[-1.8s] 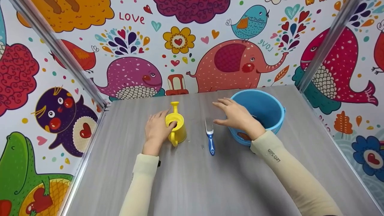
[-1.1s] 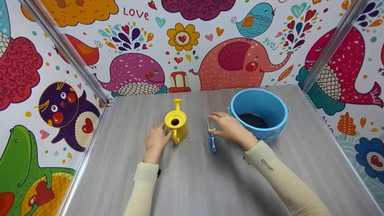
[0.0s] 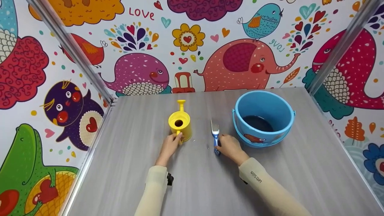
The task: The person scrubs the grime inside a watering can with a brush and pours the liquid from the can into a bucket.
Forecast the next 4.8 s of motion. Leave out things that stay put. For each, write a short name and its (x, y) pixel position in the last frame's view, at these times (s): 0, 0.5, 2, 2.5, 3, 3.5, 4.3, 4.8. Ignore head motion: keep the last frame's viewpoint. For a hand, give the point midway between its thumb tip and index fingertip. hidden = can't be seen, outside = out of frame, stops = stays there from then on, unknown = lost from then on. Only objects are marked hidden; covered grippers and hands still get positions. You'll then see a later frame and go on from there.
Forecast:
yellow watering can: (181, 125) (180, 126) (182, 125) (185, 125) (189, 124) (190, 124) (193, 123) (193, 123)
blue-handled brush: (215, 137) (215, 134) (212, 121) (209, 120) (208, 120) (208, 122) (205, 115) (200, 114)
left hand: (182, 139) (182, 139) (186, 138) (188, 139) (193, 139) (194, 138) (198, 137) (198, 137)
right hand: (217, 148) (218, 149) (220, 132) (218, 130) (219, 128) (222, 123) (211, 109) (205, 109)

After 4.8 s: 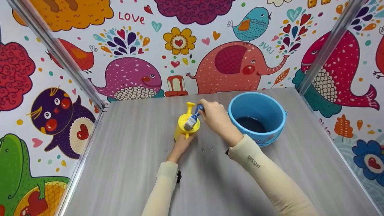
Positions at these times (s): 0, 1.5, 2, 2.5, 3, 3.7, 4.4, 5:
blue-handled brush: (194, 118) (193, 119) (193, 119) (192, 120) (191, 120) (191, 121) (190, 126) (191, 128)
right hand: (198, 112) (195, 114) (195, 114) (193, 116) (192, 117) (192, 118) (189, 127) (192, 130)

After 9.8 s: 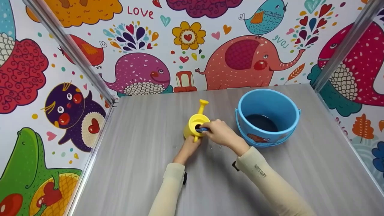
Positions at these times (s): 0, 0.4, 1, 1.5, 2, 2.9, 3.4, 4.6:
right hand: (201, 134) (202, 132) (207, 126) (208, 127) (203, 129) (210, 127) (207, 127) (206, 127)

